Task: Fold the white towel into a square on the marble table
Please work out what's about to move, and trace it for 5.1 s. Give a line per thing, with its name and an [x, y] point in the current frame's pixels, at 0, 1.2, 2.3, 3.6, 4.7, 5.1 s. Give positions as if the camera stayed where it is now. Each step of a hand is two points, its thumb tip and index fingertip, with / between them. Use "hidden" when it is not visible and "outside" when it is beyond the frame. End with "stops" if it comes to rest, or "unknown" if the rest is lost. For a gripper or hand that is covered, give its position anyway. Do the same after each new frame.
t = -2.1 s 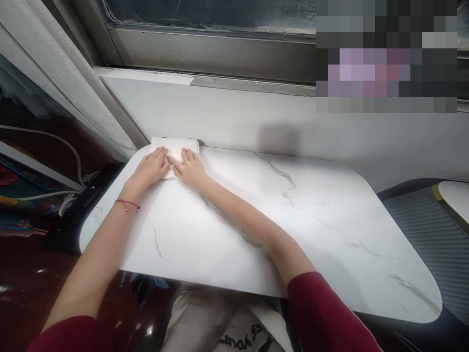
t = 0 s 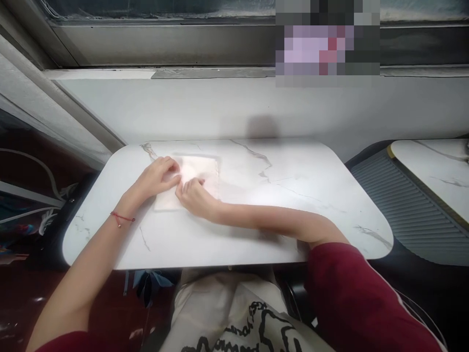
folded white towel: [187, 182] [209, 161] [219, 148] [279, 227] [282, 153] [278, 150]
left hand: [179, 177]/[177, 175] [204, 161]/[208, 154] [214, 147]/[216, 143] [275, 235]/[269, 216] [276, 157]/[278, 146] [273, 152]/[275, 140]
right hand: [187, 193]/[181, 184] [215, 172]/[208, 160] [225, 157]/[218, 148] [287, 229]/[281, 230] [278, 157]/[280, 145] [278, 153]/[281, 140]

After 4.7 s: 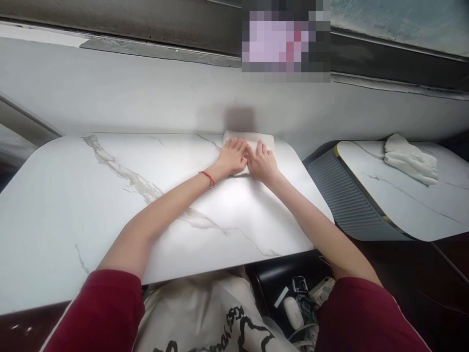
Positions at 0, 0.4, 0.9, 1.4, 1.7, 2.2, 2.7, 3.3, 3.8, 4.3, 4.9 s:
folded white towel: [249, 153] [245, 150] [245, 151] [242, 150] [249, 171] [292, 208] [285, 184] [265, 149] [263, 166] [259, 221] [241, 177]
left hand: [243, 157]/[246, 146] [241, 151]/[242, 139] [240, 152]/[241, 140] [238, 155]/[238, 142] [247, 177]/[246, 160] [292, 219]/[291, 200] [288, 190]/[286, 171] [266, 152]/[264, 140] [265, 174]/[261, 158] [260, 237]/[256, 209] [247, 189]/[240, 168]
right hand: [245, 157]/[247, 145] [245, 152]/[248, 140] [245, 153]/[248, 139] [244, 155]/[242, 142] [253, 175]/[250, 162] [297, 216]/[294, 198] [290, 187]/[288, 171] [269, 151]/[269, 138] [268, 171]/[268, 155] [266, 230]/[265, 206] [249, 182]/[246, 167]

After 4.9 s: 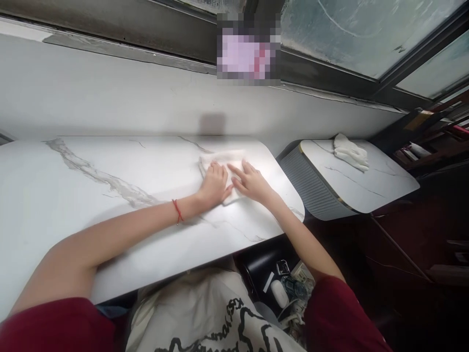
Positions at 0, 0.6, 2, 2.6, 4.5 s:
folded white towel: [225, 175] [207, 151] [183, 213] [160, 159] [22, 208]
left hand: [231, 185]/[223, 167] [209, 158]/[205, 144] [178, 217]/[169, 211] [148, 180]/[151, 167] [23, 188]/outside
right hand: [233, 179]/[229, 165] [215, 155]/[213, 143] [199, 235]/[183, 222] [173, 175]/[159, 163] [50, 235]/[31, 235]

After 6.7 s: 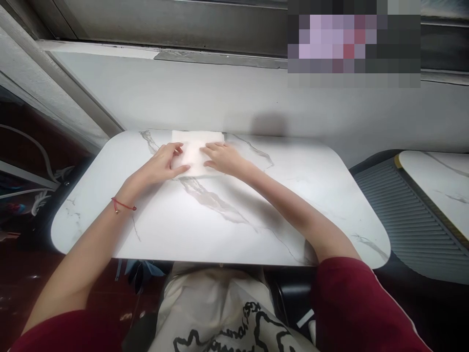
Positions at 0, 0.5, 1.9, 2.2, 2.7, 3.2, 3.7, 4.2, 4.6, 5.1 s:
folded white towel: [196, 154] [198, 146] [223, 182] [221, 156] [230, 144] [236, 149] [271, 189] [290, 231] [292, 205] [281, 161]
left hand: [190, 167]/[184, 146] [187, 158]/[188, 147] [216, 175]/[222, 171] [219, 156]/[222, 147] [230, 146]/[231, 136] [237, 151]/[238, 141] [273, 194]/[277, 179] [291, 249]/[301, 227] [299, 218]/[298, 194] [289, 169]/[286, 152]
right hand: [207, 163]/[203, 152] [212, 153]/[205, 146] [228, 179]/[223, 176] [225, 159]/[218, 152] [233, 147]/[226, 140] [248, 162]/[238, 148] [280, 193]/[276, 191] [303, 249]/[295, 227] [305, 214]/[299, 193] [287, 161]/[283, 152]

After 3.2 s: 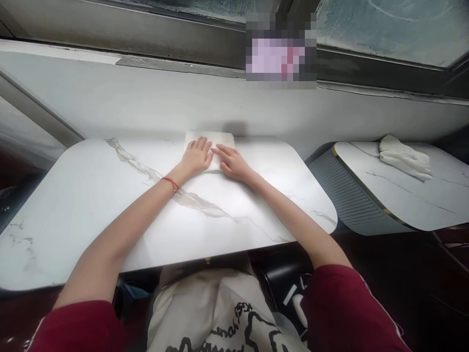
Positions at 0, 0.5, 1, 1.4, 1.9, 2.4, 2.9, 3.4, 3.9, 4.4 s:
folded white towel: [210, 152] [246, 184] [264, 218] [264, 196] [251, 159] [252, 153] [253, 153] [253, 158] [292, 201] [293, 180]
left hand: [211, 154]/[211, 144] [248, 188]/[249, 175] [267, 234]/[273, 213] [271, 205]/[267, 186] [258, 165]/[254, 151] [255, 154]/[255, 142] [252, 156]/[253, 146] [255, 161]/[254, 151] [296, 215]/[297, 195] [297, 190]/[296, 173]
right hand: [222, 162]/[212, 150] [253, 186]/[250, 186] [276, 231]/[268, 213] [275, 201]/[268, 184] [255, 159]/[252, 152] [257, 153]/[256, 143] [256, 155]/[256, 145] [259, 161]/[258, 151] [301, 209]/[295, 192] [299, 184]/[296, 173]

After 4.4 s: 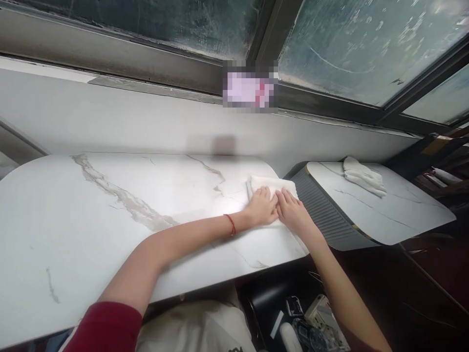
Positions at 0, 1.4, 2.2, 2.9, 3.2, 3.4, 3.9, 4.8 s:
folded white towel: [272, 199] [242, 179] [216, 218] [191, 174] [186, 169] [185, 168] [170, 255] [112, 174]
left hand: [276, 210]/[274, 193] [241, 188]/[241, 174] [212, 211]/[204, 206] [187, 181]/[182, 167] [183, 175]/[179, 163] [182, 175]/[179, 162] [165, 240]/[153, 236] [115, 180]/[123, 173]
right hand: [278, 204]/[275, 192] [248, 180]/[246, 177] [227, 223]/[218, 210] [201, 178]/[193, 171] [196, 173]/[189, 165] [196, 173]/[190, 165] [183, 252]/[183, 256] [133, 193]/[121, 181]

